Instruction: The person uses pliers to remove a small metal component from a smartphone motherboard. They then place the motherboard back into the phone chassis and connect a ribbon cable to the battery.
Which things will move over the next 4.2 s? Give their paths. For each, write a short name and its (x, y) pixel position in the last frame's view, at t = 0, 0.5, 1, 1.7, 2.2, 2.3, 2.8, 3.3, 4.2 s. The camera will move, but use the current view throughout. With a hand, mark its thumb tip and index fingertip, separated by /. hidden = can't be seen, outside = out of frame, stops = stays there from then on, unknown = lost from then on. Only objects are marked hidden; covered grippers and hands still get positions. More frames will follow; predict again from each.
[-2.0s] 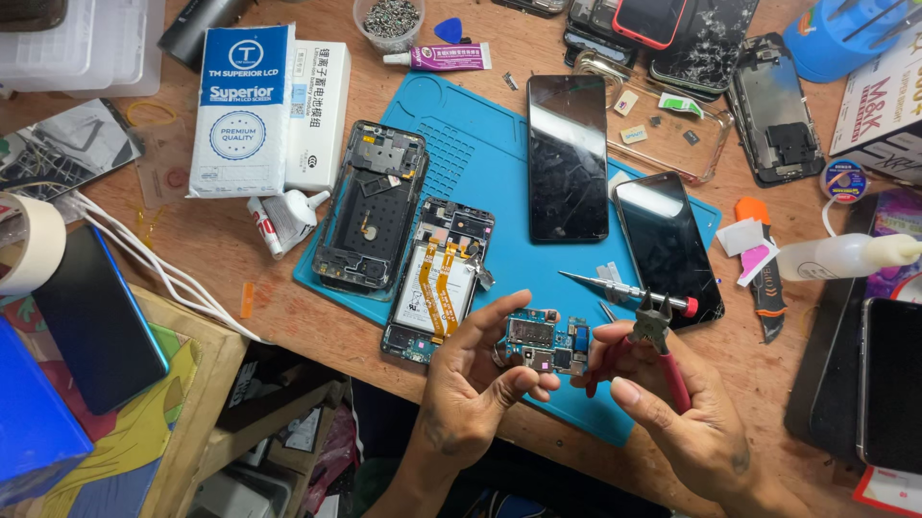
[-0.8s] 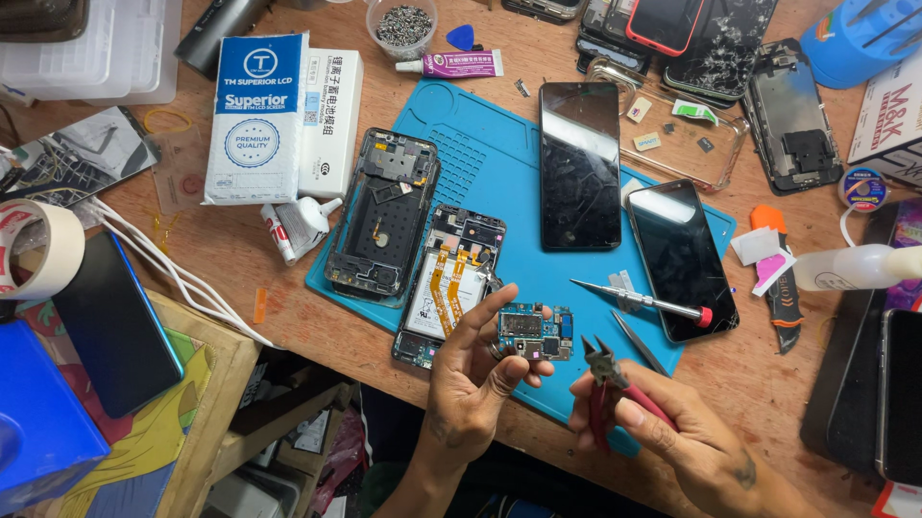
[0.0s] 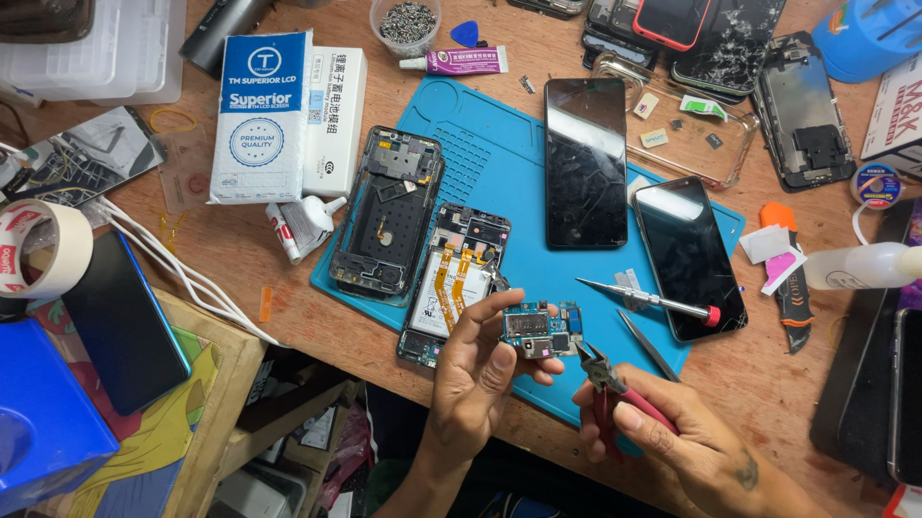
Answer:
smartphone motherboard: (542, 329) (522, 334) (514, 366) (519, 375) (523, 380) (521, 381) (524, 384) (549, 398) (546, 399)
red-handled cutting pliers: (612, 391) (614, 387) (597, 406) (589, 413) (588, 414) (589, 413) (604, 403) (636, 357) (638, 350)
left hand: (506, 346)/(520, 295) (528, 340)/(497, 294) (505, 350)/(491, 338) (509, 363)/(489, 364) (517, 369)/(494, 374) (507, 370)/(488, 375) (502, 361)/(494, 370) (539, 385)/(527, 394) (530, 376)/(512, 384)
right hand: (622, 410)/(586, 405) (625, 407)/(586, 398) (621, 416)/(573, 419) (621, 412)/(575, 446) (617, 402)/(579, 451) (622, 402)/(581, 451) (645, 401)/(594, 437) (594, 414)/(592, 372) (612, 391)/(595, 362)

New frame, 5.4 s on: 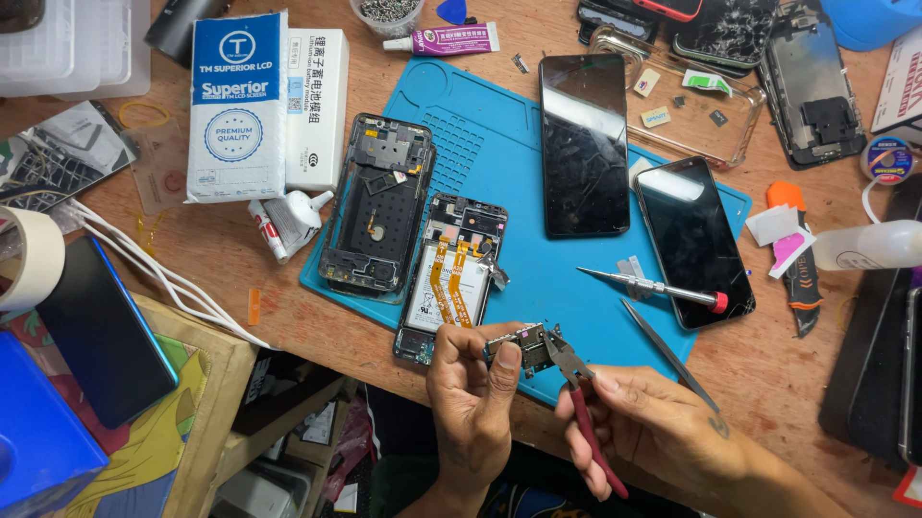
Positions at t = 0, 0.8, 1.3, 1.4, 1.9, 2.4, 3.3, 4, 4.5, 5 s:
left hand: (512, 349)/(493, 354) (508, 348)/(493, 350) (510, 349)/(491, 351) (509, 349)/(492, 351) (508, 349)/(490, 353) (501, 337)/(519, 328) (514, 332)/(525, 327) (531, 347)/(526, 318) (531, 337)/(532, 337) (529, 336)/(535, 337)
right hand: (607, 371)/(565, 414) (605, 366)/(568, 411) (601, 363)/(568, 410) (597, 366)/(568, 410) (597, 364)/(567, 410) (595, 377)/(570, 421) (589, 391)/(561, 414) (582, 388)/(558, 415) (576, 399)/(557, 413) (570, 403)/(551, 408)

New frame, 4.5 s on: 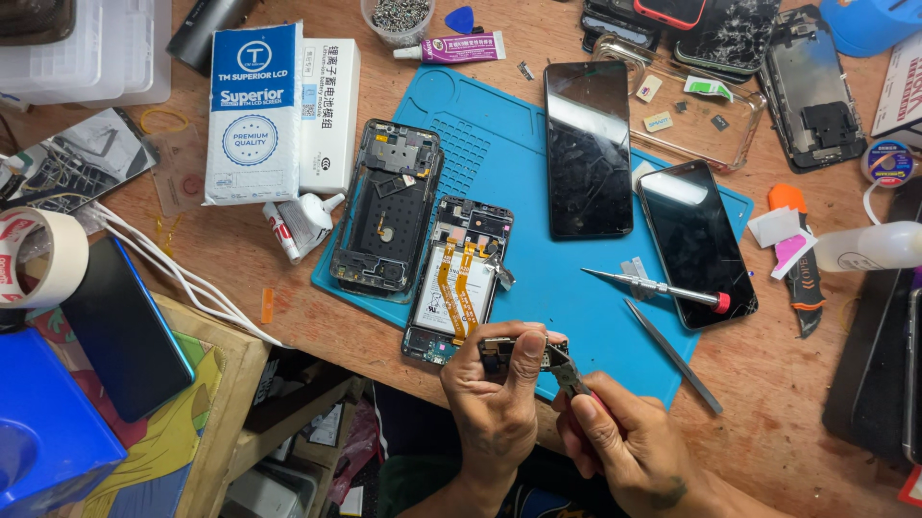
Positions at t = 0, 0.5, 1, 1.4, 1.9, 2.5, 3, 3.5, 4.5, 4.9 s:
smartphone motherboard: (520, 353) (520, 354) (521, 357) (516, 359) (510, 347) (522, 349) (526, 333) (536, 305) (546, 298) (546, 291)
red-handled cutting pliers: (578, 393) (575, 393) (573, 395) (569, 396) (573, 398) (575, 396) (580, 374) (590, 346) (589, 329) (588, 328)
left hand: (537, 337)/(538, 337) (535, 336)/(541, 338) (534, 339)/(538, 338) (529, 344)/(534, 343) (488, 340)/(505, 329) (507, 342)/(524, 331) (520, 323)/(536, 309) (545, 301)/(554, 287) (551, 285)/(561, 291) (551, 280)/(561, 284)
right hand: (581, 400)/(562, 415) (576, 404)/(557, 409) (569, 407)/(552, 403) (562, 409)/(549, 388) (589, 406)/(544, 407) (593, 400)/(556, 412) (602, 367)/(557, 399) (609, 340)/(570, 367) (581, 346)/(579, 332) (578, 344)/(579, 323)

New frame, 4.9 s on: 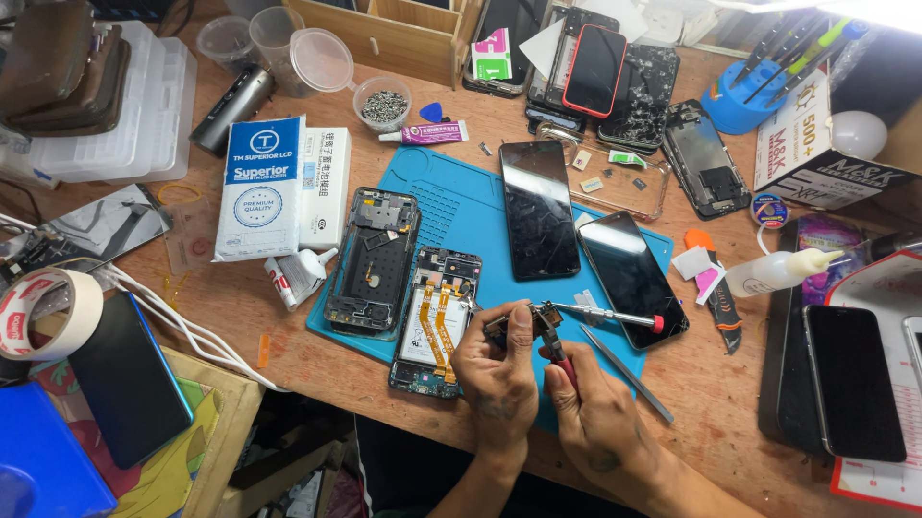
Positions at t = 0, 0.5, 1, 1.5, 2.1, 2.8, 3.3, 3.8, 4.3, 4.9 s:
smartphone motherboard: (520, 322) (536, 330) (532, 329) (529, 332) (532, 333) (520, 325) (515, 321) (499, 317) (496, 320) (506, 335)
red-handled cutting pliers: (559, 355) (582, 380) (580, 377) (587, 380) (587, 382) (567, 362) (557, 361) (628, 352) (622, 335) (629, 346)
left hand: (523, 312)/(532, 317) (519, 325)/(536, 319) (521, 325)/(538, 321) (523, 323)/(538, 319) (529, 329)/(540, 324) (515, 315)/(526, 314) (510, 311)/(521, 311) (502, 292)/(483, 278) (513, 321)/(486, 273) (524, 339)/(522, 308)
right hand: (552, 370)/(551, 352) (600, 381)/(558, 397) (597, 377)/(562, 396) (612, 367)/(569, 405) (613, 371)/(574, 410) (568, 371)/(555, 385) (547, 372)/(549, 360) (598, 396)/(597, 366) (669, 355)/(565, 324) (606, 369)/(602, 317)

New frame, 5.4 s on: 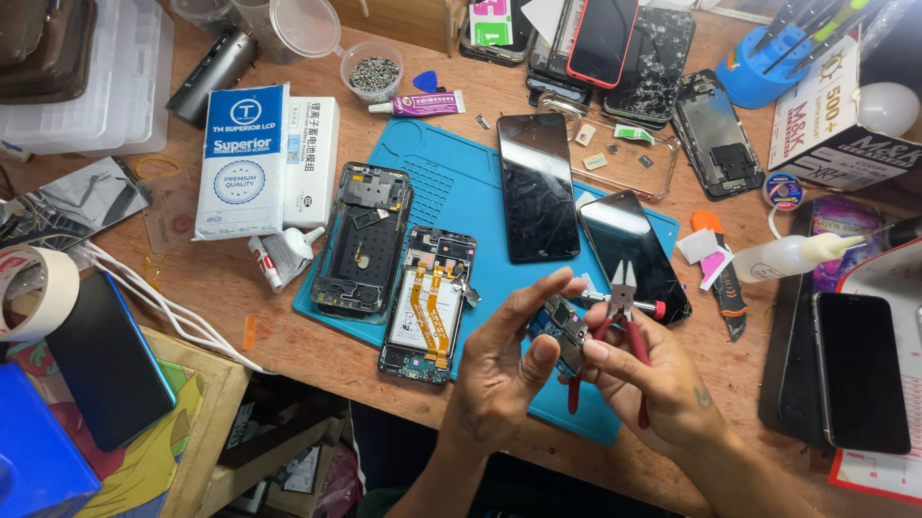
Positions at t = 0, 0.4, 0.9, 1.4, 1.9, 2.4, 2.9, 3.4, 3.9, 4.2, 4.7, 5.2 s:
smartphone motherboard: (559, 332) (525, 326) (518, 333) (515, 329) (522, 328) (522, 327) (523, 329) (520, 332) (519, 334) (510, 335) stops
red-handled cutting pliers: (619, 317) (605, 357) (581, 359) (574, 358) (573, 362) (573, 360) (579, 361) (582, 365) (587, 367) (578, 369) (567, 364) (569, 369)
left hand: (552, 349)/(560, 280) (485, 290)/(539, 268) (481, 291)/(540, 282) (478, 287)/(541, 275) (503, 297)/(548, 275) (501, 295)/(548, 280) (502, 298)/(545, 271) (500, 303)/(544, 275) (500, 304)/(547, 298) (482, 300)/(537, 293) (488, 305)/(541, 298) (492, 306)/(543, 295)
right hand: (601, 347)/(586, 320) (593, 357)/(603, 318) (578, 360)/(574, 321) (573, 366)/(572, 329) (565, 375)/(568, 326) (564, 375)/(566, 327) (565, 373)/(567, 329) (575, 386)/(565, 345) (579, 390)/(569, 349) (566, 382)/(572, 334) (556, 374)/(562, 333) (559, 381)/(560, 340)

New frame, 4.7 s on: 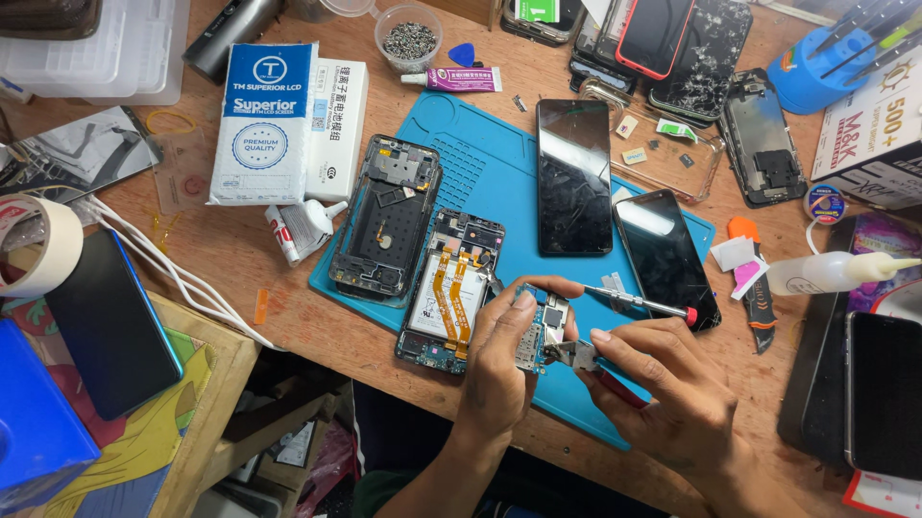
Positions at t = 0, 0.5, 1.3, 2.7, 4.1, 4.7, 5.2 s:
smartphone motherboard: (542, 329) (544, 334) (546, 348) (542, 346) (544, 350) (546, 355) (543, 346)
left hand: (520, 296)/(575, 293) (523, 297)/(578, 291) (529, 313)/(583, 313) (535, 315)/(583, 318) (531, 318)/(581, 318) (537, 326)/(586, 328) (531, 313)/(582, 319)
right hand: (581, 373)/(598, 332) (583, 380)/(591, 338) (594, 404)/(585, 357) (601, 387)/(584, 362) (579, 379)/(595, 336) (591, 392)/(593, 355) (601, 379)/(588, 363)

